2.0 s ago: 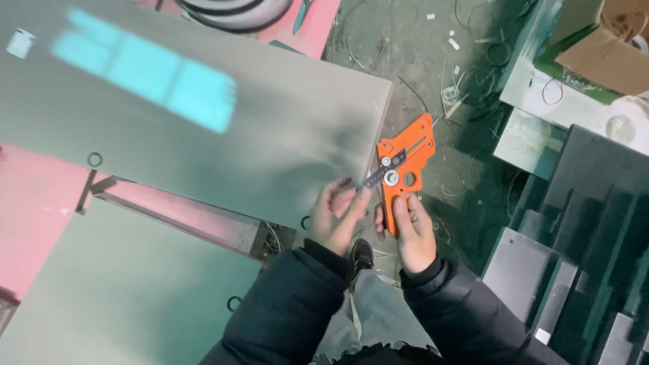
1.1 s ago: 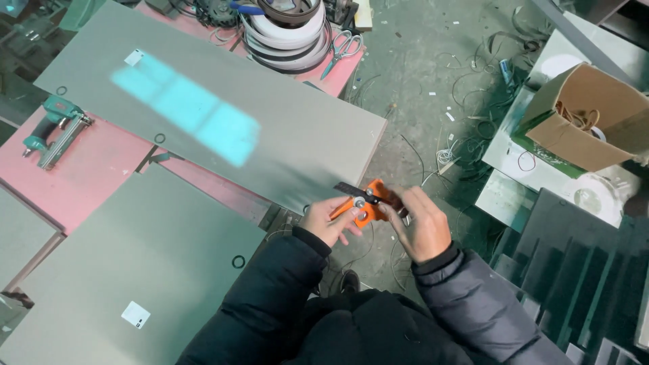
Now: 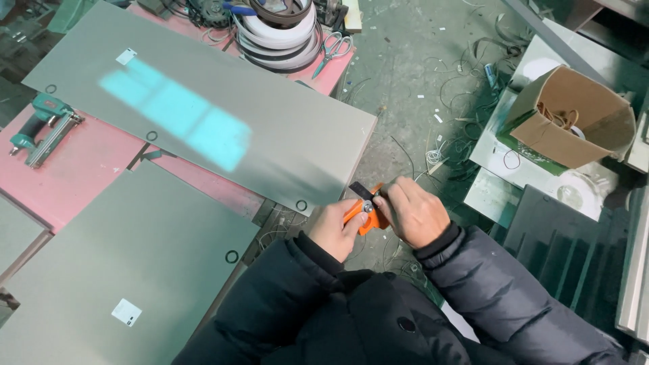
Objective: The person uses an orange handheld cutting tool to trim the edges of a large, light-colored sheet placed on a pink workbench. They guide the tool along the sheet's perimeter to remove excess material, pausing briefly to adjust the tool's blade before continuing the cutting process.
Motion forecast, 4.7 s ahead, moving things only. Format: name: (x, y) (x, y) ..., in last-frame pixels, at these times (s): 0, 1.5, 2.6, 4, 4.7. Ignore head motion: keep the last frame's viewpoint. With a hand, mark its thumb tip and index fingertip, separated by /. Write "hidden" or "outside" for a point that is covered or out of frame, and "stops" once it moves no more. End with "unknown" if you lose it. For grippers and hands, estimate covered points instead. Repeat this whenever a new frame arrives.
orange edge trimming tool: (369, 211) (364, 206) (366, 204) (370, 195) (370, 206)
right hand: (376, 198)/(387, 196) (375, 191)/(387, 187) (369, 190)/(374, 183) (371, 193)/(370, 188) (394, 200)/(394, 182)

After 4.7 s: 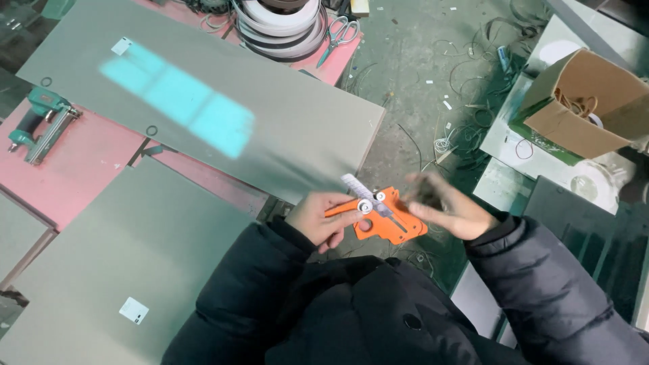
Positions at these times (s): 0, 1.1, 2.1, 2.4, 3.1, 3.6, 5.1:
orange edge trimming tool: (380, 215) (388, 222) (398, 215) (382, 218) (377, 221) (383, 222) (391, 221)
left hand: (366, 212)/(367, 202) (391, 203)/(380, 197) (410, 195)/(373, 195) (393, 171)/(397, 151) (383, 190)/(388, 165) (396, 205)/(376, 192) (398, 207)/(389, 202)
right hand: (405, 208)/(404, 186) (372, 227)/(365, 207) (389, 215)/(377, 218) (385, 222)/(368, 225) (378, 232)/(361, 226) (383, 225)/(368, 226) (390, 232)/(377, 232)

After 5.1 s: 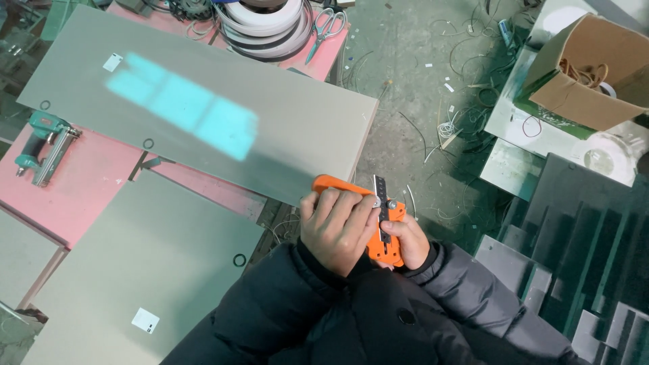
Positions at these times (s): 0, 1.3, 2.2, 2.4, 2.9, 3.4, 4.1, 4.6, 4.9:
orange edge trimming tool: (379, 218) (378, 217) (375, 215) (375, 215) (371, 213) (375, 223) (396, 216) (355, 205) (348, 206)
left hand: (381, 206)/(371, 201) (378, 202)/(368, 194) (375, 200)/(365, 195) (374, 201)/(366, 195) (384, 211)/(368, 192) (397, 219)/(376, 199) (382, 213)/(328, 196) (361, 206)/(354, 213) (356, 211)/(346, 218)
right hand: (383, 228)/(370, 229) (378, 224)/(369, 229) (377, 225)/(367, 227) (376, 226)/(366, 227) (373, 221)/(363, 227) (382, 233)/(374, 239) (402, 226)/(380, 214) (376, 226)/(374, 228) (374, 211)/(379, 200)

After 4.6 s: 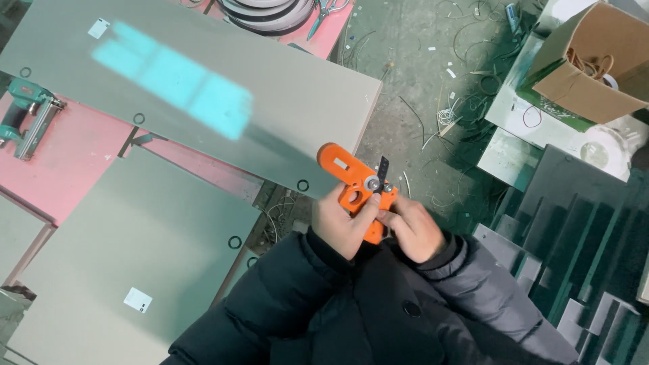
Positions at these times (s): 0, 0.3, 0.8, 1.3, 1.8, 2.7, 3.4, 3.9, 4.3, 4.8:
orange edge trimming tool: (363, 191) (356, 191) (357, 196) (355, 200) (354, 207) (359, 205) (361, 207) (347, 183) (365, 191) (409, 145)
left hand: (372, 191)/(364, 198) (364, 197)/(354, 204) (366, 204)/(359, 208) (366, 205)/(358, 210) (366, 206)/(355, 200) (368, 204)/(358, 197) (371, 205)/(359, 198) (361, 184)/(347, 182) (324, 168)/(322, 169) (385, 174)/(379, 170)
right hand: (383, 213)/(380, 215) (384, 198)/(390, 186) (379, 194)/(387, 192) (379, 200)/(387, 198) (394, 193)/(393, 208) (386, 194)/(391, 205) (380, 195)/(384, 194) (363, 214)/(362, 213) (386, 212)/(385, 225) (394, 157)/(382, 161)

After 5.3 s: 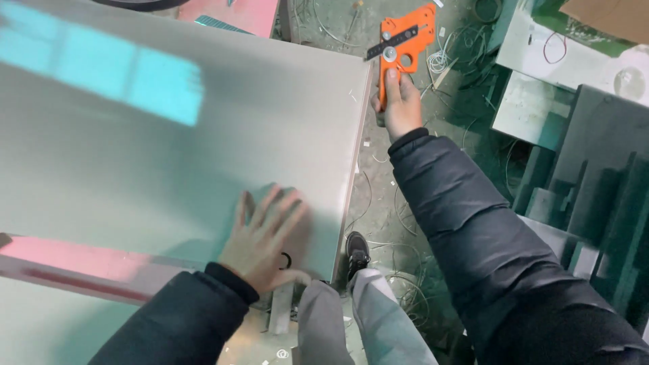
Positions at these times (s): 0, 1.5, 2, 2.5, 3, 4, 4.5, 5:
left hand: (312, 279)/(308, 204) (294, 278)/(305, 217) (292, 279)/(306, 217) (295, 276)/(306, 216) stops
right hand: (393, 67)/(379, 82) (387, 69)/(380, 90) (386, 68)/(383, 94) stops

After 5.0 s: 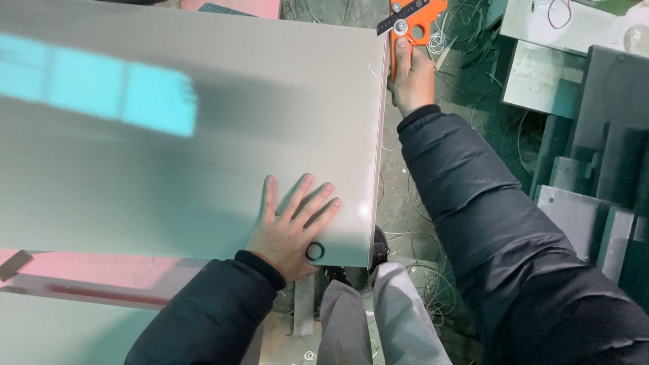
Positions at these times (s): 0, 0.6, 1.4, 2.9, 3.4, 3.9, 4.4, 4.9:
right hand: (403, 39)/(405, 70) (403, 45)/(402, 76) (403, 45)/(400, 71) (403, 41)/(407, 66) (403, 45)/(394, 63) (404, 44)/(401, 67) (402, 50)/(397, 73) (402, 54)/(397, 77)

